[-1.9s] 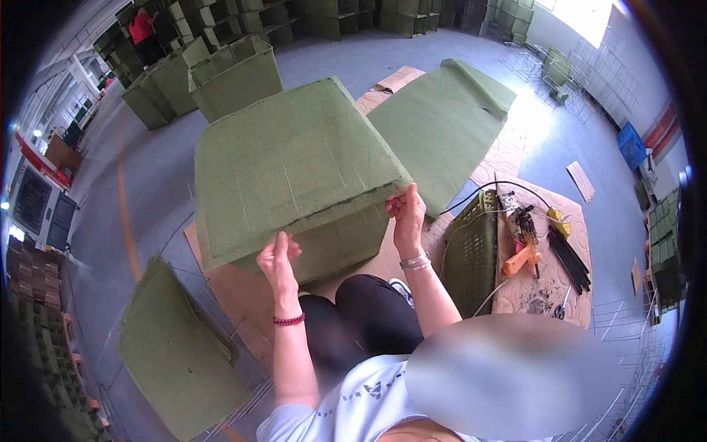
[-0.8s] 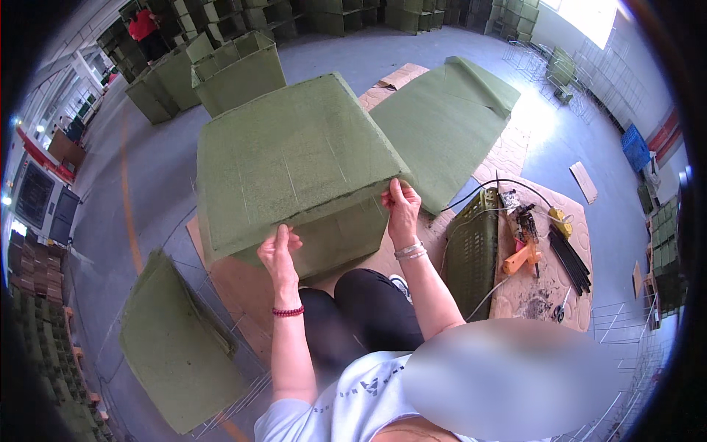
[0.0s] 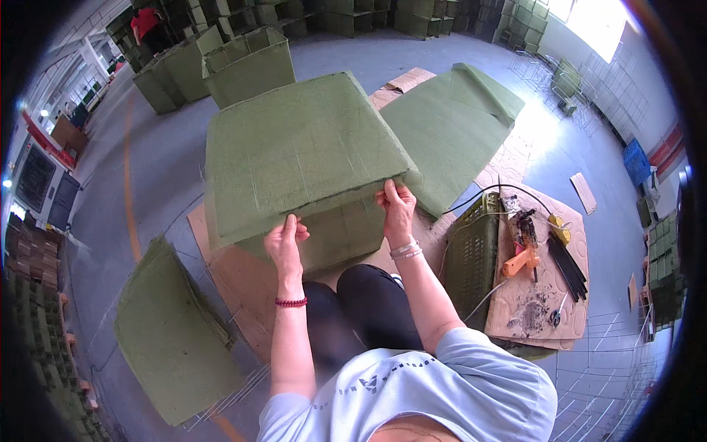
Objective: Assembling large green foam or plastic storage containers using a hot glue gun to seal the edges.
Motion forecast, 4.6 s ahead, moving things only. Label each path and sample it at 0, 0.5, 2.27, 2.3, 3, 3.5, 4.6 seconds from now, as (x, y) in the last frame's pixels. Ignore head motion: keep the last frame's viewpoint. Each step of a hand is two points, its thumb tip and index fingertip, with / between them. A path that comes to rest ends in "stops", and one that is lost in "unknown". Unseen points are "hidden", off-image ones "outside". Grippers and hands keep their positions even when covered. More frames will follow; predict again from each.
large green fabric-covered box: (309, 168) (302, 169) (294, 174) stops
left hand: (290, 216)/(299, 222) (278, 220)/(287, 224) (259, 225)/(267, 231) (259, 225)/(268, 231) (251, 232)/(259, 236) (243, 233)/(251, 237) (243, 233)/(253, 237)
right hand: (390, 180)/(383, 187) (318, 210)/(314, 217) (281, 218)/(281, 225) (279, 220)/(279, 226) (276, 223)/(275, 227) (277, 222)/(276, 227) (251, 229)/(252, 233)

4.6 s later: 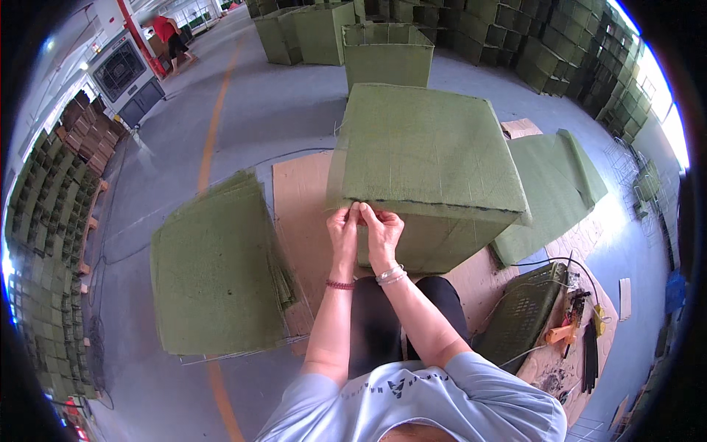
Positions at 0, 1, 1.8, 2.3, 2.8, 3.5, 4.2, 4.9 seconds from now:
large green fabric-covered box: (425, 171) (421, 170) (427, 170) (427, 173) (429, 172) (431, 173) (436, 171) (456, 174)
left hand: (356, 204)/(363, 212) (349, 206)/(357, 214) (354, 203)/(359, 209) (369, 207)/(372, 213) (377, 203)/(379, 212) (372, 209)/(373, 216) (306, 202)/(317, 194) (379, 199)/(384, 195)
right hand: (366, 204)/(363, 209) (371, 205)/(369, 213) (366, 203)/(363, 207) (390, 206)/(387, 214) (397, 203)/(393, 213) (418, 215)/(412, 222) (508, 241)/(504, 236) (547, 200)/(542, 193)

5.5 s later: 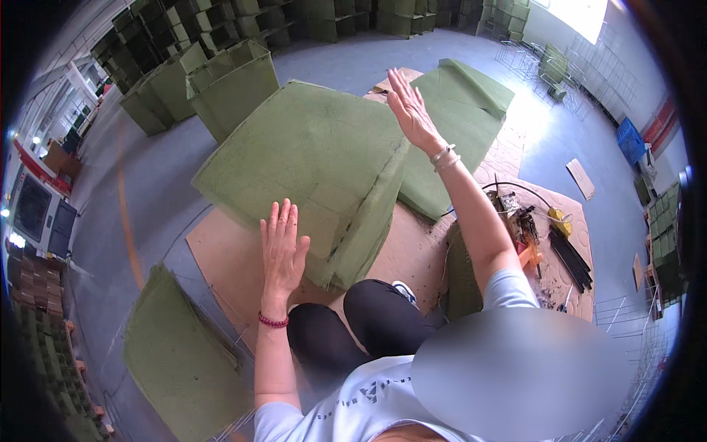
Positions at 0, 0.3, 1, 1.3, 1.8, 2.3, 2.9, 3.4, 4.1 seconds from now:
large green fabric-covered box: (312, 177) (311, 182) (312, 183) (313, 178) (324, 177) (312, 175) (308, 161) (318, 168) (311, 174)
right hand: (390, 100)/(394, 80) (373, 132)/(377, 102) (300, 274)/(290, 205) (310, 249)/(307, 175) (362, 150)/(375, 115) (365, 166)/(383, 132) (388, 136)/(389, 119) (389, 125)/(392, 114) (352, 87)/(368, 80)

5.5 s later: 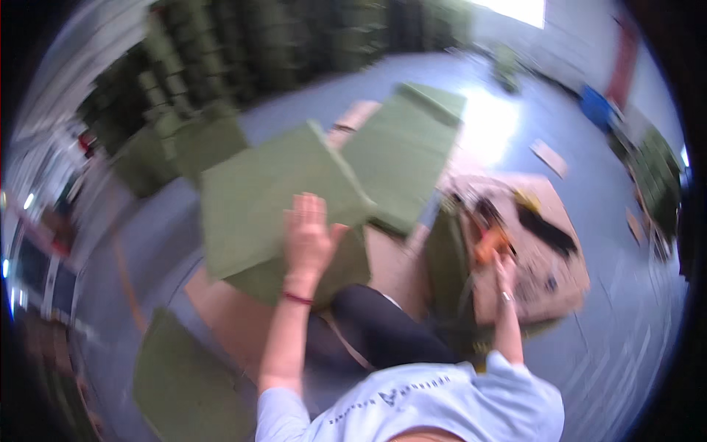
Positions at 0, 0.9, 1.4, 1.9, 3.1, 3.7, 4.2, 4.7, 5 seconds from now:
orange hot glue gun: (492, 238) (496, 195) (373, 128) (352, 125) (432, 212) (392, 194) (437, 217) (428, 246) (372, 289)
left hand: (346, 226)/(318, 199) (353, 221)/(332, 204) (350, 226)/(333, 210) (349, 227)/(332, 213) (344, 237)/(315, 212) (261, 264)/(243, 253) (270, 270)/(265, 259) (266, 258)/(264, 259) (266, 257)/(266, 259)
right hand: (497, 253)/(500, 260) (498, 217)/(499, 212) (382, 153)/(389, 149) (367, 147)/(373, 144) (437, 228)/(432, 216) (380, 212)/(384, 198) (435, 229)/(438, 219) (428, 256)/(426, 242) (382, 298)/(373, 278)

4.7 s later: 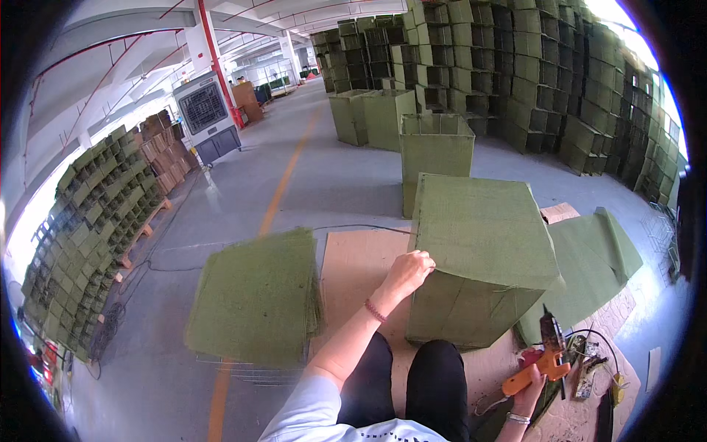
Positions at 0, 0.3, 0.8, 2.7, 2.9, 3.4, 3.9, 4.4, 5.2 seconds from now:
orange hot glue gun: (548, 356) (499, 355) (454, 325) (441, 321) (444, 321) (446, 322) (447, 322) (455, 323) (461, 324)
left hand: (433, 269)/(430, 268) (434, 269)/(433, 269) (420, 264)/(418, 261) (418, 263)/(417, 262) (418, 263)/(416, 262) (418, 262)/(416, 260) (420, 264)/(418, 261) (431, 263)/(429, 263) (441, 265)/(439, 264)
right hand: (533, 366)/(540, 355) (483, 370)/(489, 350) (433, 340)/(436, 332) (423, 333)/(425, 330) (425, 332)/(427, 329) (427, 333)/(430, 328) (426, 333)/(430, 328) (436, 333)/(439, 328) (441, 333)/(445, 328)

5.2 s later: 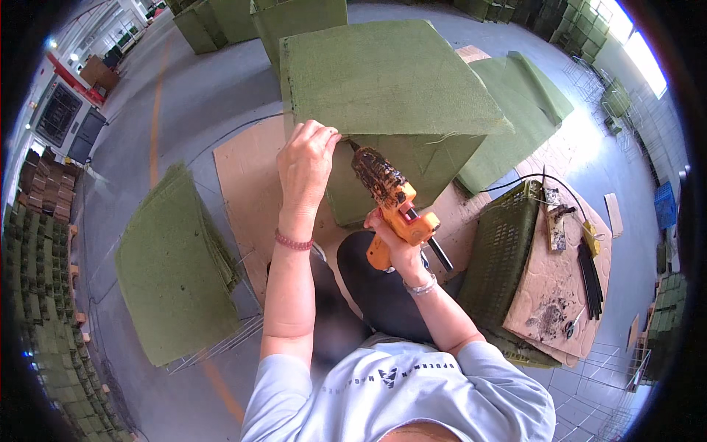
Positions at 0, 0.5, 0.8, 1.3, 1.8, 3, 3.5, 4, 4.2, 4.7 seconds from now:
orange hot glue gun: (393, 202) (386, 202) (388, 201) (410, 200) (420, 197) (444, 193) (456, 192) (441, 193) (428, 194) (404, 198)
left hand: (337, 137)/(333, 136) (335, 133)/(330, 132) (332, 133)/(329, 134) (346, 129)/(342, 127) (349, 127)/(344, 127) (363, 124)/(358, 123) (384, 115)/(379, 110) (384, 115)/(381, 111) (385, 113)/(380, 109) (378, 113)/(374, 112)
right hand: (373, 222)/(375, 213) (368, 225)/(369, 216) (366, 224)/(369, 216) (387, 217)/(390, 211) (398, 213)/(400, 207) (421, 206)/(423, 202) (432, 204)/(435, 198) (419, 208)/(423, 200) (406, 211)/(411, 203) (385, 218)/(387, 211)

